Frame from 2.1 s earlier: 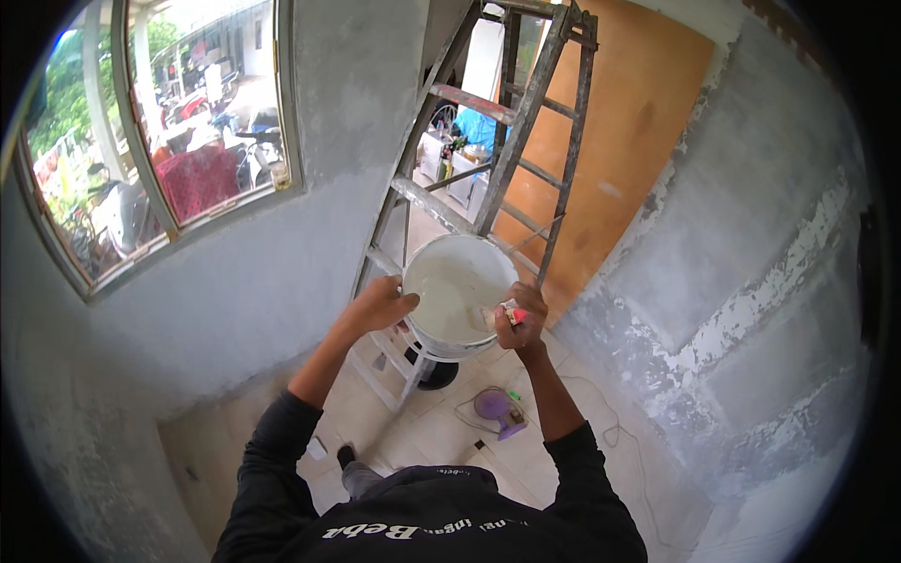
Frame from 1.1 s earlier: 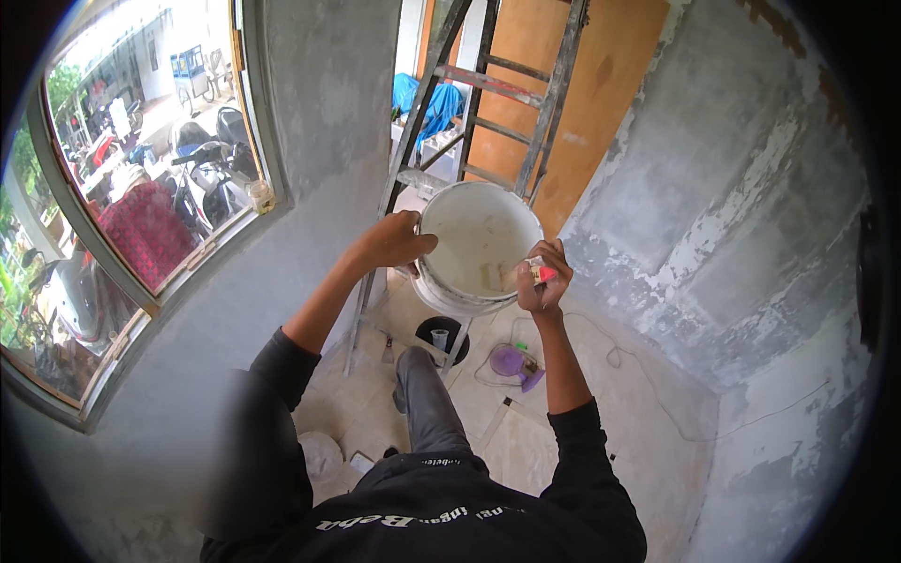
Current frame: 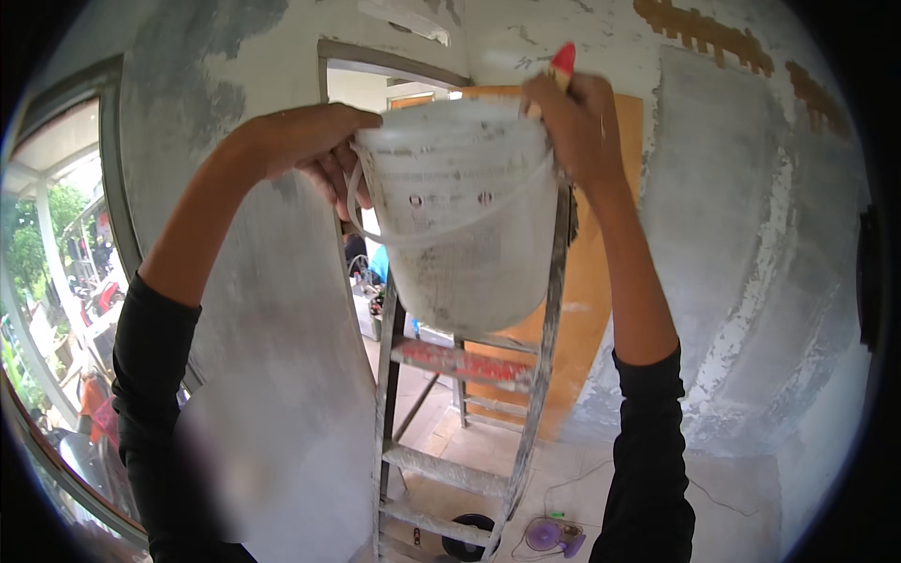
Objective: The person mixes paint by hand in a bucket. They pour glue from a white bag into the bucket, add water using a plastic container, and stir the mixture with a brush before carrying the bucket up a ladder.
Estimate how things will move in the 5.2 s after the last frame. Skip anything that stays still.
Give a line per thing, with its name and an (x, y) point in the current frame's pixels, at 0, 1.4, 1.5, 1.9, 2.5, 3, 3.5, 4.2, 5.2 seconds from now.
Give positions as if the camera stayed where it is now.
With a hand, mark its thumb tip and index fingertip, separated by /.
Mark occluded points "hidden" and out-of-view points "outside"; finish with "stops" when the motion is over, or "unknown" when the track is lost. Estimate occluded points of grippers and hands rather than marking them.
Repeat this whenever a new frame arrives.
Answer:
white plastic paint bucket: (462, 211) (469, 116) (471, 117) (475, 122) (478, 123) (479, 116) (483, 113) (481, 113) (479, 119)
paint brush with red-tipped handle: (552, 80) (520, 34) (523, 36) (527, 39) (534, 41) (536, 63) (537, 90) (535, 93) (534, 99)
left hand: (373, 120)/(363, 165) (411, 60)/(407, 97) (410, 58)/(407, 96) (404, 62)/(415, 105) (417, 160)/(434, 174) (418, 177)/(432, 182) (418, 195)/(430, 193) (412, 194)/(426, 200) (416, 202)/(427, 205)
right hand: (534, 83)/(538, 113) (512, 36)/(511, 54) (513, 37)/(513, 55) (516, 44)/(517, 62) (522, 45)/(523, 63) (528, 67)/(529, 83) (531, 87)/(535, 97) (526, 88)/(536, 98) (530, 95)/(536, 104)

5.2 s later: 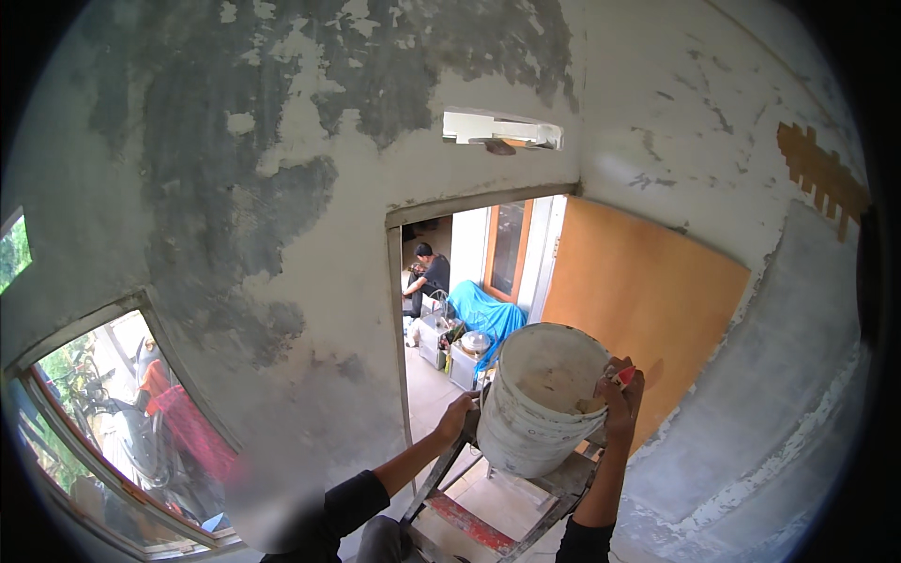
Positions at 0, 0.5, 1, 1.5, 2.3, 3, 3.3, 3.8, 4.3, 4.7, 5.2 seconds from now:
white plastic paint bucket: (543, 397) (545, 395) (547, 395) (557, 401) (553, 406) (558, 410) (558, 410) (558, 398) (543, 292) (553, 239) (554, 247)
paint brush with red-tipped handle: (610, 386) (606, 385) (611, 392) (614, 412) (593, 431) (599, 438) (599, 435) (604, 421) (579, 312) (592, 253) (586, 262)
left hand: (475, 402)/(488, 393) (471, 384)/(480, 398) (497, 401)/(497, 405) (496, 430)/(489, 419) (492, 432)/(490, 425) (497, 430)/(495, 424) (495, 426)/(494, 417) (497, 421)/(497, 417) (491, 404)/(483, 405) (490, 411)/(485, 408) (479, 417)/(473, 413)
right hand: (607, 383)/(609, 387) (602, 380)/(606, 387) (607, 384)/(609, 392) (617, 399)/(619, 396) (585, 428)/(600, 430) (598, 436)/(611, 434) (598, 432)/(608, 431) (603, 418)/(610, 422) (589, 314)/(582, 312) (610, 245)/(600, 249) (599, 259)/(591, 261)

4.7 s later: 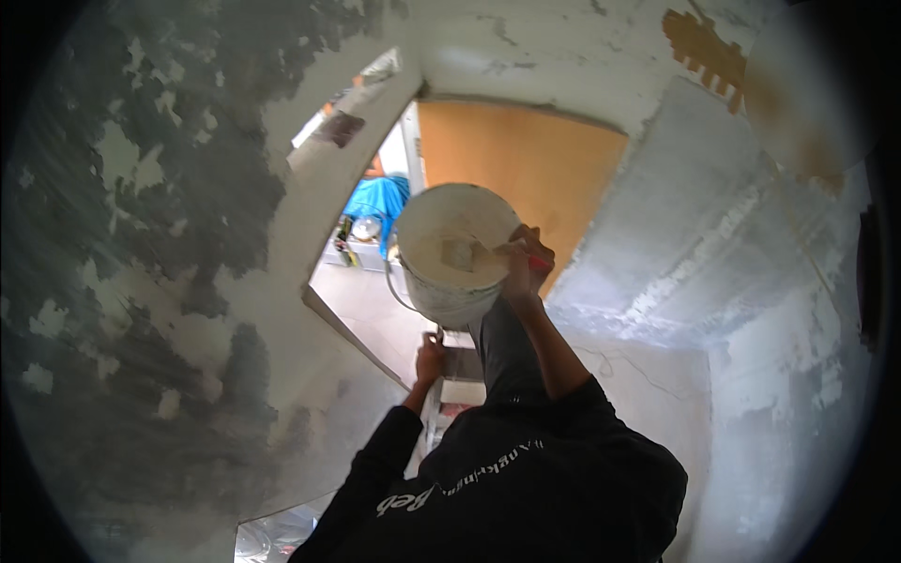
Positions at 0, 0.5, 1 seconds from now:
white plastic paint bucket: (456, 253) (449, 235) (446, 243)
paint brush with red-tipped handle: (496, 258) (483, 239) (481, 251)
left hand: (440, 337)/(433, 335) (437, 349)/(430, 347) (401, 307)/(402, 307)
right hand: (511, 248)/(501, 249) (494, 233)/(486, 235) (492, 241)/(485, 245)

